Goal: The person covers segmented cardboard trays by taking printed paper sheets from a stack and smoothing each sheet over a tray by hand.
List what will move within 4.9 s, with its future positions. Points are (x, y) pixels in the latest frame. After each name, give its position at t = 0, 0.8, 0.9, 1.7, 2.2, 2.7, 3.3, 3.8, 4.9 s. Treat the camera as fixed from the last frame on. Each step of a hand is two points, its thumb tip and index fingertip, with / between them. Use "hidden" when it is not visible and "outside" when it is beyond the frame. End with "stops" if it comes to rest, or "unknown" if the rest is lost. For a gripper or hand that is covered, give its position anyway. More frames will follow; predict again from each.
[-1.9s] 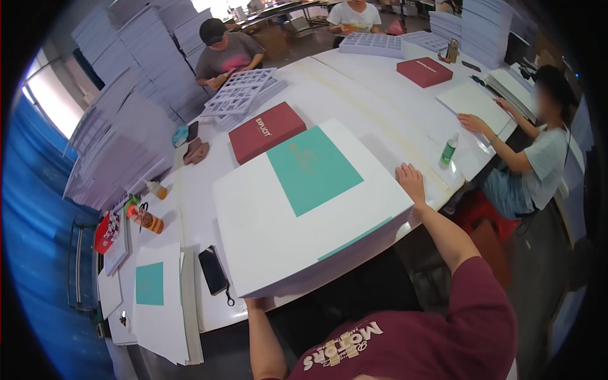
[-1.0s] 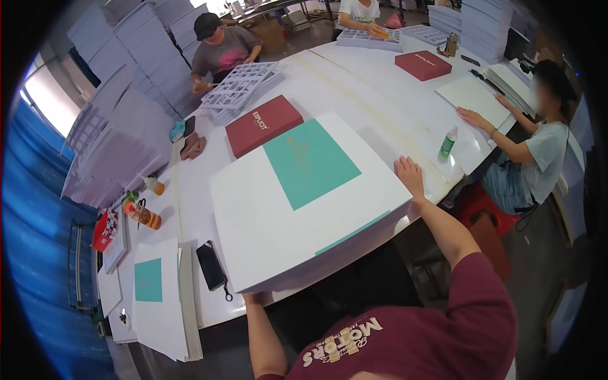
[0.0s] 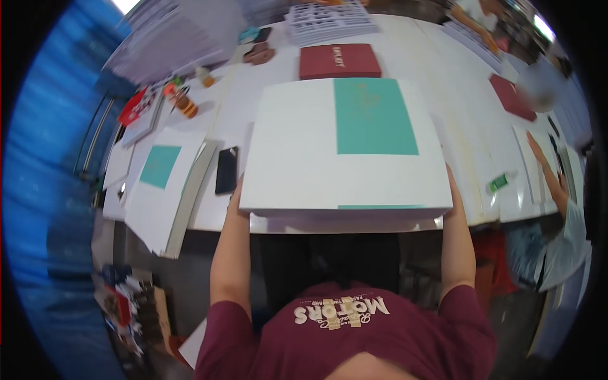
stack of covered white and teal trays: (344, 147) (346, 206) (346, 210) (182, 345) (197, 378) (226, 363) (188, 366) stops
left hand: (266, 165)/(275, 165) (260, 217)/(280, 215) (258, 215)/(277, 213) (165, 378)/(170, 367) outside outside (155, 299)/(156, 289) (260, 197)/(248, 185) (265, 198)/(252, 189)
right hand: (432, 151)/(419, 157) (439, 184)/(427, 187) (437, 189)/(425, 192) (221, 238)/(226, 241) (179, 327)/(188, 331) (196, 315)/(206, 318) (403, 190)/(420, 177) (405, 199)/(422, 186) (408, 199)/(422, 186)

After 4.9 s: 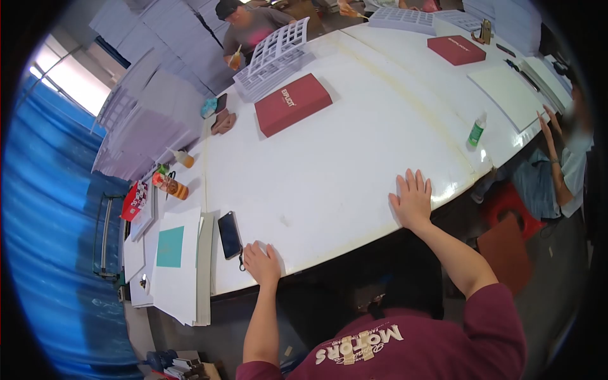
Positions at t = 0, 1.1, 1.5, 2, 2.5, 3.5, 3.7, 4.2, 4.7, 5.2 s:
left hand: (268, 246)/(254, 243) (267, 248)/(254, 244) (267, 247)/(254, 244) (267, 249)/(255, 245) (263, 251)/(256, 248) (396, 245)/(396, 237) (403, 233)/(399, 226) (388, 239)/(389, 234) (392, 260)/(392, 254) (385, 283)/(387, 279)
right hand: (393, 195)/(402, 177) (394, 196)/(402, 178) (395, 197)/(400, 181) (397, 200)/(399, 187) (397, 201)/(398, 188) (441, 233)/(442, 227) (440, 229)/(440, 222) (435, 228)/(429, 229) (427, 253)/(428, 251) (429, 262)/(430, 263)

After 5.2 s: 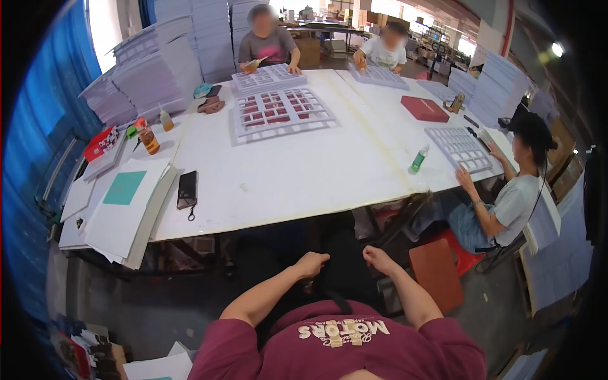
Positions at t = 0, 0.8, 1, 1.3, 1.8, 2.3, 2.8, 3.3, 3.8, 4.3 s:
segmented cardboard tray: (280, 111) (280, 111) (280, 111) (280, 111) (278, 112) (274, 123) (293, 177) (282, 181) stops
white paper sheet with teal print: (123, 205) (123, 205) (123, 205) (123, 205) (123, 205) (123, 205) (123, 205) (123, 205) (128, 206) (108, 190)
left hand: (322, 265)/(324, 262) (313, 270)/(314, 269) (327, 256)/(325, 258) (259, 193)/(249, 179) (256, 191)/(248, 181) (241, 185)/(228, 178) (224, 192)/(221, 190) (193, 200)/(180, 190) (137, 239)/(137, 238) (111, 227)/(111, 225)
right hand: (364, 255)/(365, 256) (369, 262)/(364, 259) (372, 256)/(372, 246) (364, 200)/(362, 195) (303, 127)/(304, 113) (299, 139)/(299, 132) (327, 206)/(324, 196) (317, 210)/(314, 199) (326, 199)/(322, 176) (329, 193)/(324, 173)

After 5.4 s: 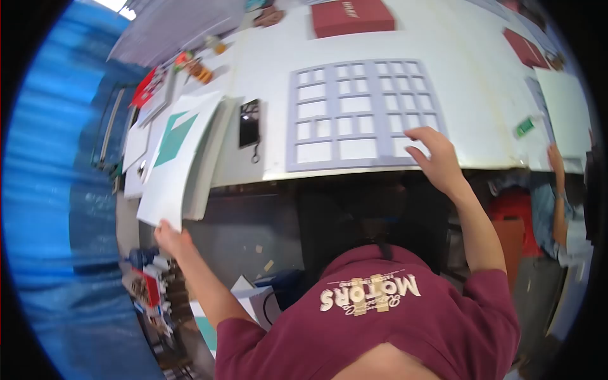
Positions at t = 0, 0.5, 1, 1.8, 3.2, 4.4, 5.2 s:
white paper sheet with teal print: (176, 160) (179, 156) (322, 89) (351, 102) (345, 111) (346, 115) (358, 114)
left hand: (160, 218)/(162, 217) (181, 228)/(178, 224) (251, 151)/(246, 141) (275, 131)/(271, 123) (277, 132)/(273, 124) (287, 143)/(282, 129) (282, 142)/(279, 130)
right hand: (410, 147)/(410, 135) (403, 146)/(401, 134) (439, 122)/(441, 112) (441, 151)/(443, 136) (434, 159)/(442, 136) (410, 182)/(405, 154) (412, 171)/(421, 148)

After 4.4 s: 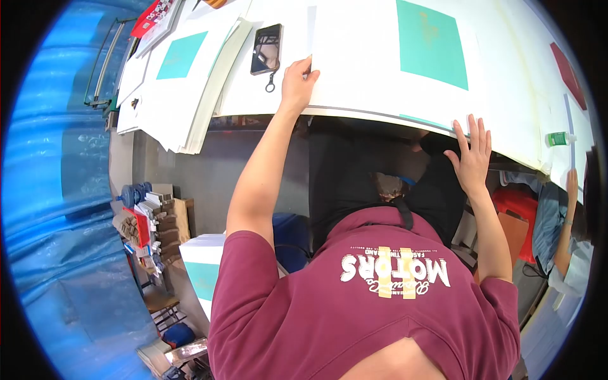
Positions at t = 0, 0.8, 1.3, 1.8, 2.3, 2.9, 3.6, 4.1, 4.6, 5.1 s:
white paper sheet with teal print: (389, 59) (402, 62) (397, 63) stops
left hand: (318, 74)/(315, 58) (312, 72)/(309, 59) (313, 74)/(312, 60) (315, 73)/(318, 55) (319, 72)/(315, 56) (312, 73)/(310, 55) (291, 70)/(294, 63) (316, 74)/(310, 60) (316, 76)/(311, 60) (315, 75)/(318, 56)
right hand: (450, 151)/(455, 121) (458, 141)/(472, 120) (458, 65)/(470, 55) (452, 36)/(465, 31) (346, 23)/(358, 4) (314, 28)/(320, 7) (384, 144)/(376, 119) (468, 123)/(481, 101) (455, 36)/(469, 30) (417, 24)/(434, 13)

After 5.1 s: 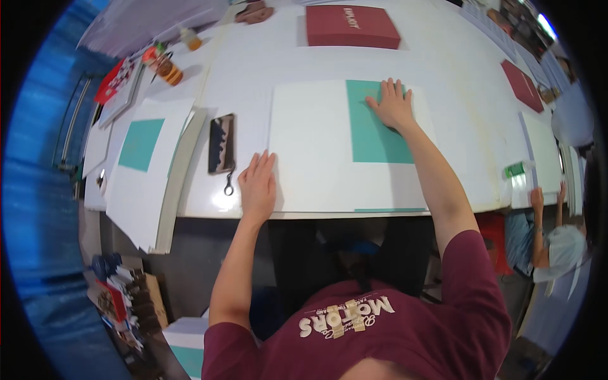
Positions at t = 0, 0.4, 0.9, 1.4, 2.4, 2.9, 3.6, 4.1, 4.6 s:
segmented cardboard tray: outside outside outside outside outside outside outside outside (362, 25)
right hand: (369, 99)/(385, 81) (280, 114)/(280, 93) (359, 166)/(354, 138) (465, 157)/(477, 147) (467, 156)/(477, 148) (466, 158)/(477, 149) (467, 156)/(477, 147) (403, 62)/(399, 39) (395, 53)/(387, 44)

